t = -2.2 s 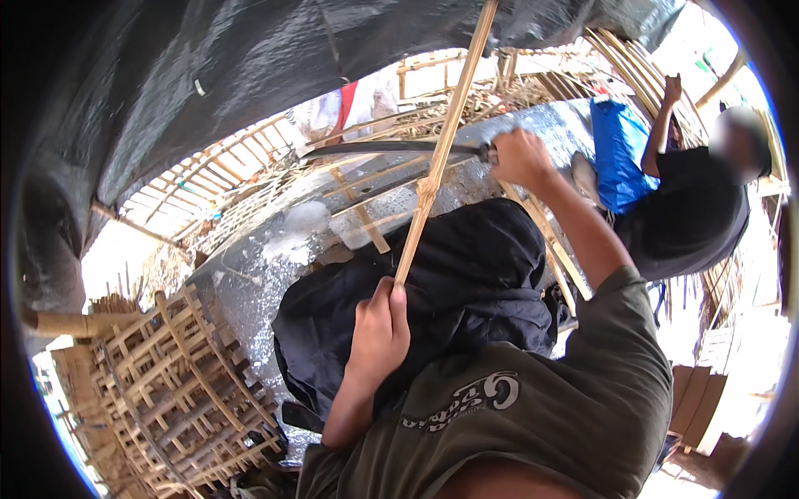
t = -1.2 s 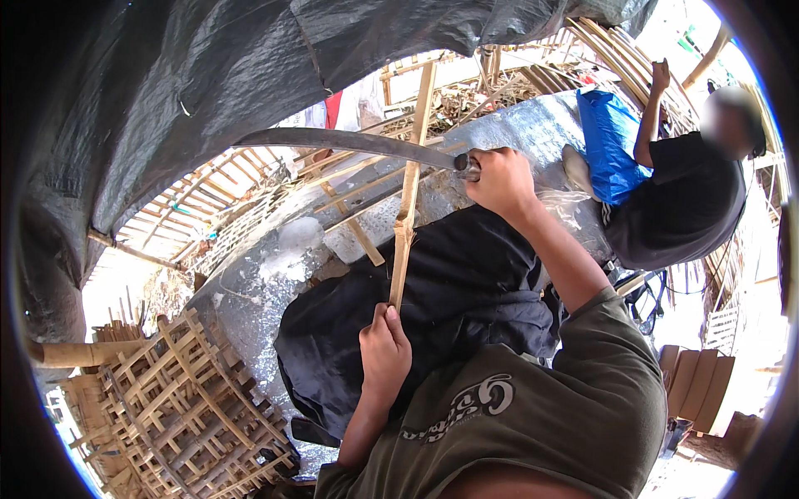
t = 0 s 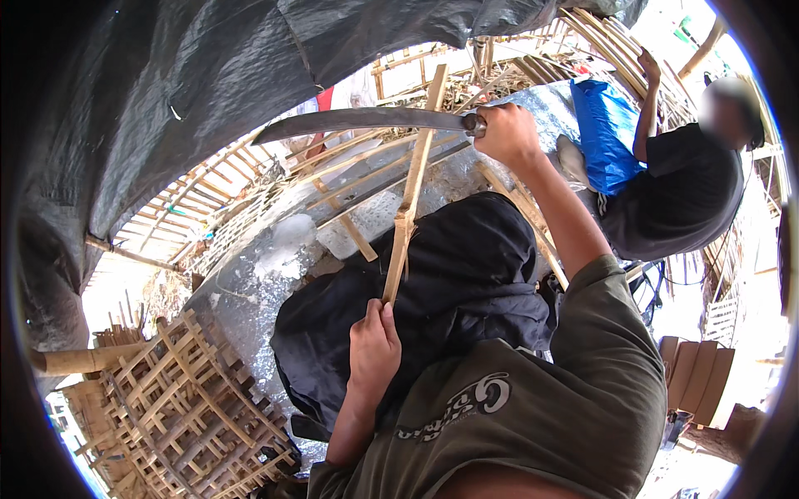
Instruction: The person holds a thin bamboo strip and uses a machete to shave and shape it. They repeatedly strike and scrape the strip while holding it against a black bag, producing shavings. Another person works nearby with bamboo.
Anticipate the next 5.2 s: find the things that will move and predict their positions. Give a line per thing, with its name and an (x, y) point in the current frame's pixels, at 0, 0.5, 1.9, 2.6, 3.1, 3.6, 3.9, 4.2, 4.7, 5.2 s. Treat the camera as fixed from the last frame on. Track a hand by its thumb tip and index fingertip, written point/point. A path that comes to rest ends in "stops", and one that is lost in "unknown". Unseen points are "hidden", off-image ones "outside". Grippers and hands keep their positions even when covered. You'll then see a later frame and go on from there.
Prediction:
machete with long dark blade: (390, 116) (370, 134) (408, 77) (415, 72) (472, 74) (401, 89) (456, 64) (511, 60) (511, 56) (541, 66)
thin bamboo strip with a node: (412, 193) (405, 183) (420, 200) (426, 194) (372, 206) (386, 211) (398, 216) (420, 219) (450, 233) (430, 267)
left hand: (388, 305)/(386, 311) (379, 296)/(377, 304) (391, 312)/(391, 316) (383, 320)/(387, 326) (368, 324)/(381, 340) (376, 328)/(390, 350) (377, 331)/(391, 353) (384, 335)/(392, 357) (390, 336)/(390, 357) (356, 335)/(354, 342)
right hand: (483, 135)/(479, 126) (467, 137)/(468, 127) (498, 120)/(496, 113) (507, 112)/(508, 104) (495, 144)/(516, 153) (473, 153)/(485, 145) (476, 145)/(498, 154) (502, 139)/(521, 144) (520, 139)/(512, 145) (550, 123)/(514, 131)

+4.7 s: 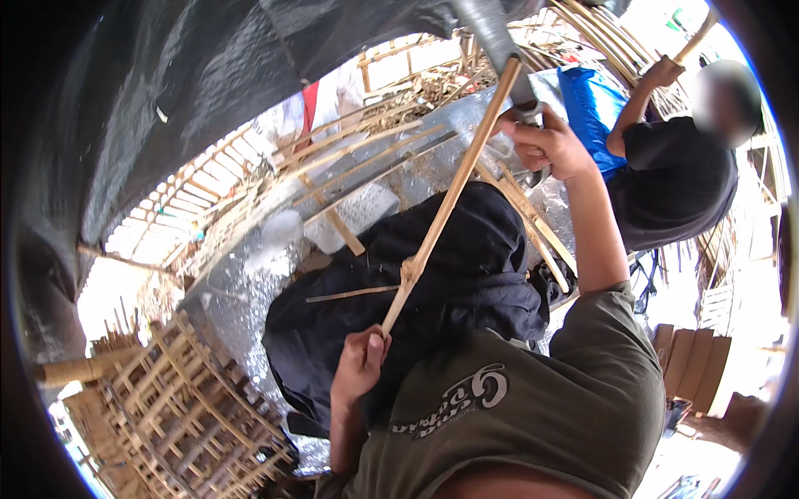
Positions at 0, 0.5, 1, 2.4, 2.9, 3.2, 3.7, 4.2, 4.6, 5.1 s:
machete with long dark blade: (497, 44) (529, 53) (463, 108) (408, 169) (349, 251) (350, 213) (360, 176) (349, 207) (353, 221) (348, 216)
thin bamboo strip with a node: (438, 225) (418, 259) (375, 267) (332, 218) (353, 208) (360, 194) (372, 206) stops
left hand: (379, 330)/(381, 351) (346, 330)/(344, 337) (294, 319)/(289, 320) (349, 256)/(366, 258) (369, 271)/(370, 274) (372, 267)/(375, 271) (379, 278)/(379, 282) (375, 278)/(374, 282) stops
right hand: (507, 127)/(499, 133) (538, 111)/(502, 119) (499, 205)/(484, 201) (437, 223)/(445, 218) (419, 222)/(418, 213) (425, 194)/(422, 183) (434, 173)/(430, 163) (429, 197)/(424, 185) stops

